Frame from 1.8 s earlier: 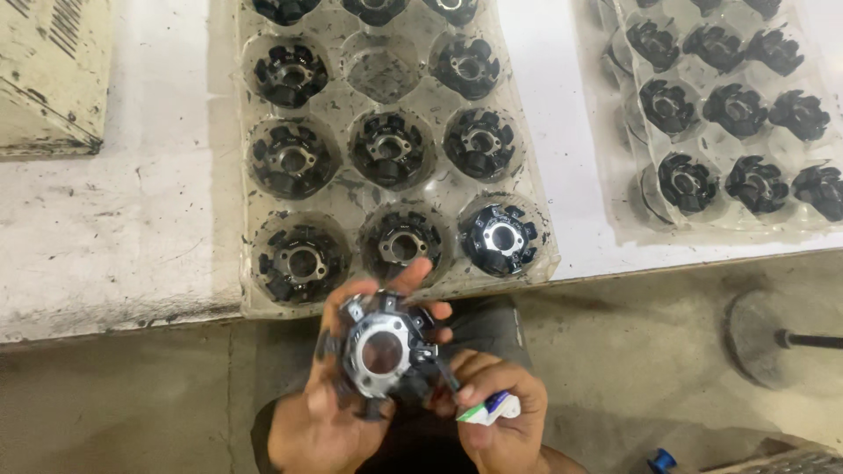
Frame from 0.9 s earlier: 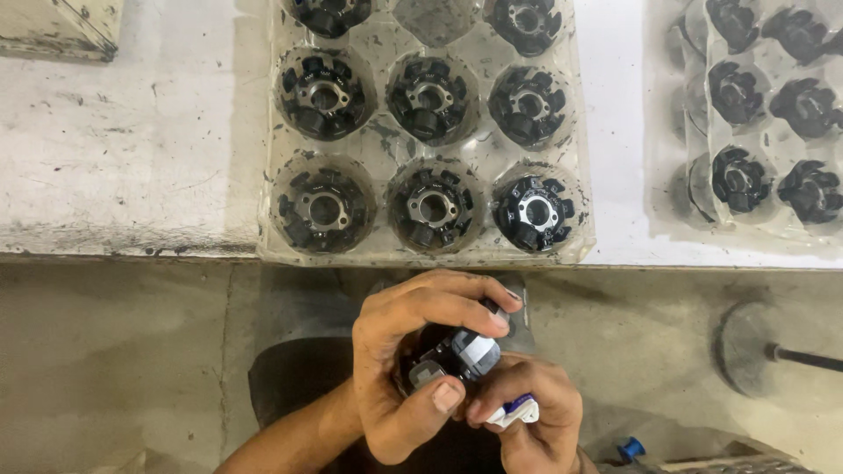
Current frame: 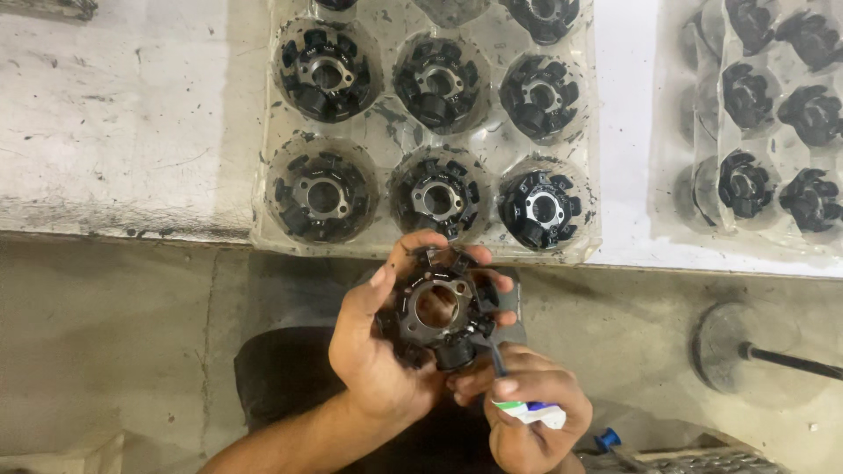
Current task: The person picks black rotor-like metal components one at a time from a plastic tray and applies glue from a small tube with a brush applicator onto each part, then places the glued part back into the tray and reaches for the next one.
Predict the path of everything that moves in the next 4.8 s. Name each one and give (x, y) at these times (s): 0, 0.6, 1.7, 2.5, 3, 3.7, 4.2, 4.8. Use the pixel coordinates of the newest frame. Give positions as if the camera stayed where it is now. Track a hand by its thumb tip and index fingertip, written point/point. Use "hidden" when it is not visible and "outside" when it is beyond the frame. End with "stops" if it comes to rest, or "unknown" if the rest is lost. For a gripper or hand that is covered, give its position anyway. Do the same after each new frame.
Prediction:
small glue tube with nozzle: (524, 409) (519, 401) (547, 364) (470, 344) (501, 340) (518, 391) (507, 400) (514, 393)
black rotor-like metal part: (437, 307) (441, 312) (401, 177) outside stops
black rotor-like metal part: hidden hidden hidden outside outside (444, 305) (444, 325) (442, 313)
left hand: (379, 270)/(440, 244) (396, 271)/(452, 261) (343, 116)/(412, 128) outside outside (383, 261)/(443, 239) (398, 279)/(457, 262) (376, 257)/(453, 245)
right hand: (501, 387)/(503, 382) (501, 379)/(491, 384) (542, 372)/(527, 348) (466, 349)/(455, 343) (479, 341)/(495, 325) (499, 394)/(492, 375) (488, 385)/(494, 387) (493, 392)/(493, 384)

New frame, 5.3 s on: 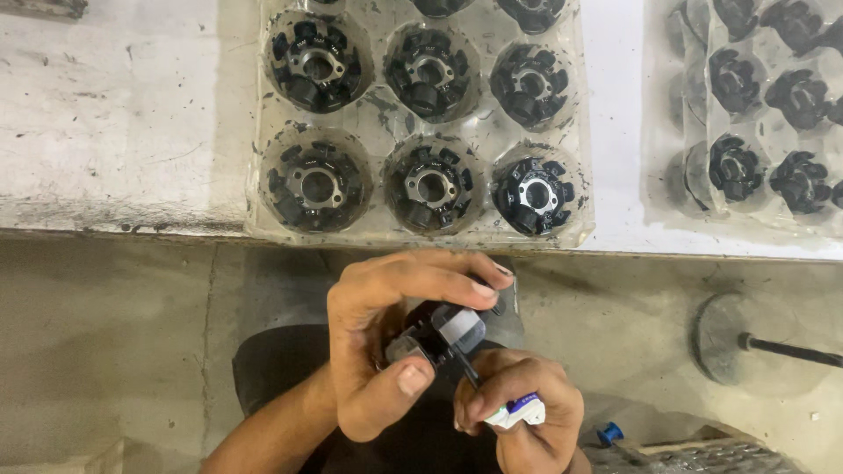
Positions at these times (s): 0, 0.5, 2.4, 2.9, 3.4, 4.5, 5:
small glue tube with nozzle: (511, 411) (511, 410) (489, 359) (456, 342) (516, 351) (518, 399) (528, 409)
black rotor-like metal part: (443, 333) (440, 333) hidden outside stops
black rotor-like metal part: (531, 8) (531, 8) (531, 8) outside (574, 97) (460, 340) (462, 332)
right hand: (501, 407)/(479, 406) (488, 395)/(477, 403) (475, 344)/(470, 344) (448, 342)/(443, 327) (509, 348)/(500, 340) (500, 388)/(487, 393) (513, 412)/(495, 403)

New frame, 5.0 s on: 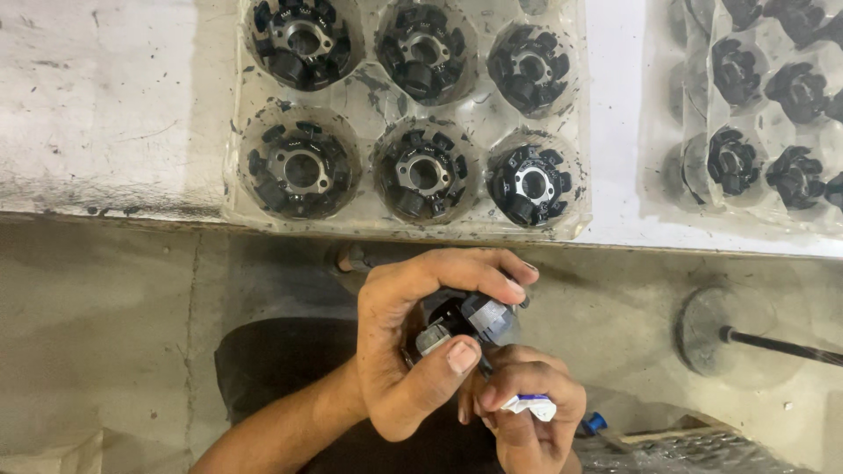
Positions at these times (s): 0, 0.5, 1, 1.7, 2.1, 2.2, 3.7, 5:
small glue tube with nozzle: (526, 406) (524, 406) (547, 403) (540, 398) (542, 394) (541, 392) (603, 221) (542, 300)
black rotor-like metal part: (462, 327) (456, 311) (454, 304) (455, 303) (453, 305) (452, 304) outside outside
black rotor-like metal part: hidden hidden hidden hidden hidden hidden outside (391, 235)
left hand: (461, 341)/(502, 294) (445, 322)/(484, 273) (403, 265)/(462, 244) (416, 261)/(467, 254) (417, 263)/(465, 256) (417, 262)/(465, 256) outside (317, 208)/(395, 166)
right hand: (510, 409)/(491, 399) (500, 400)/(490, 396) (529, 396)/(524, 388) (516, 388)/(509, 386) (519, 389)/(508, 389) (520, 389)/(510, 389) (595, 219)/(607, 202) (557, 309)/(522, 273)

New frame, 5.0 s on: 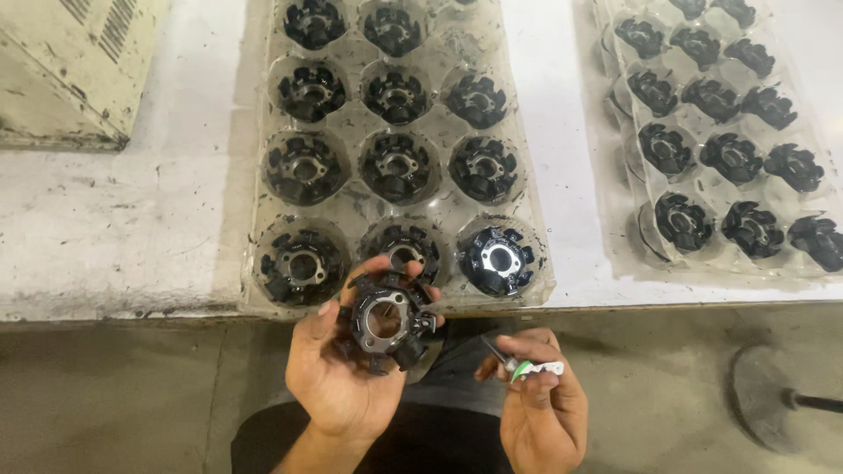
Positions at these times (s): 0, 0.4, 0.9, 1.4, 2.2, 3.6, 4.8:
small glue tube with nozzle: (532, 369) (531, 372) (502, 412) (499, 401) (489, 438) (491, 442) (606, 329)
black rotor-like metal part: (385, 320) (377, 339) (386, 346) (391, 349) (397, 364) (409, 367) (471, 46)
left hand: (323, 304)/(386, 263) (321, 316)/(379, 287) (335, 320)/(392, 294) (336, 324)/(394, 298) (333, 333)/(401, 303) (355, 336)/(417, 315) unknown
right hand: (546, 376)/(511, 344) (529, 373)/(542, 357) (504, 414)/(524, 392) (504, 407)/(503, 383) (476, 434)/(465, 427) (469, 439)/(458, 448) (592, 320)/(600, 308)

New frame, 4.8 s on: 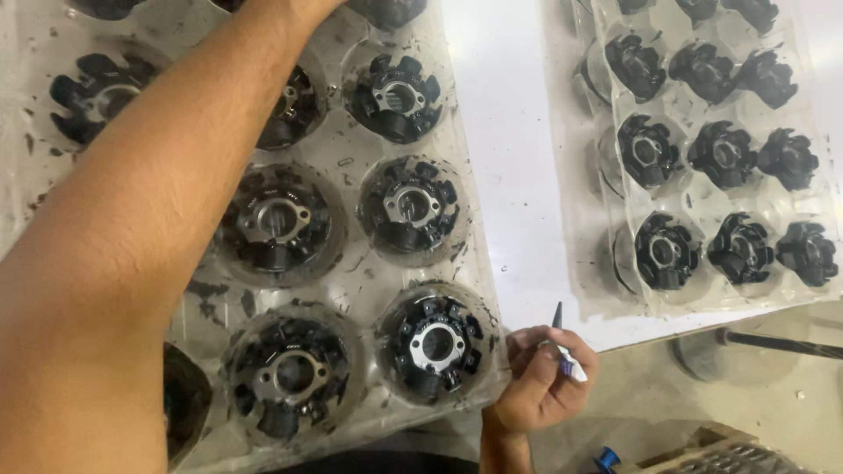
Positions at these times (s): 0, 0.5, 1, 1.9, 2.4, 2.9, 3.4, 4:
small glue tube with nozzle: (568, 361) (579, 380) (575, 355) outside outside outside outside outside
right hand: (552, 349)/(561, 335) (560, 366)/(570, 355) (556, 347)/(576, 332) outside outside outside outside outside

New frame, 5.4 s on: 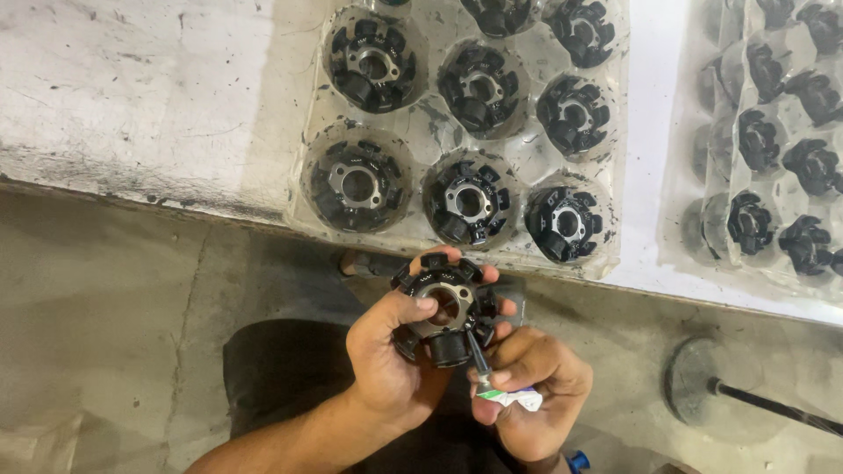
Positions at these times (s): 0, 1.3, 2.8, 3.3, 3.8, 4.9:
small glue tube with nozzle: (507, 395) (598, 379) (619, 315) (610, 303) (589, 358) (519, 402)
black rotor-like metal part: (444, 308) (377, 301) outside outside outside hidden
black rotor-like metal part: hidden hidden hidden outside (398, 235) (455, 333)
left hand: (421, 303)/(455, 254) (320, 276)/(389, 238) unknown
right hand: (474, 394)/(503, 380) (577, 385)/(579, 362) (606, 302)/(617, 294) (598, 289)/(605, 284) (565, 351)/(560, 347) (502, 396)/(485, 409)

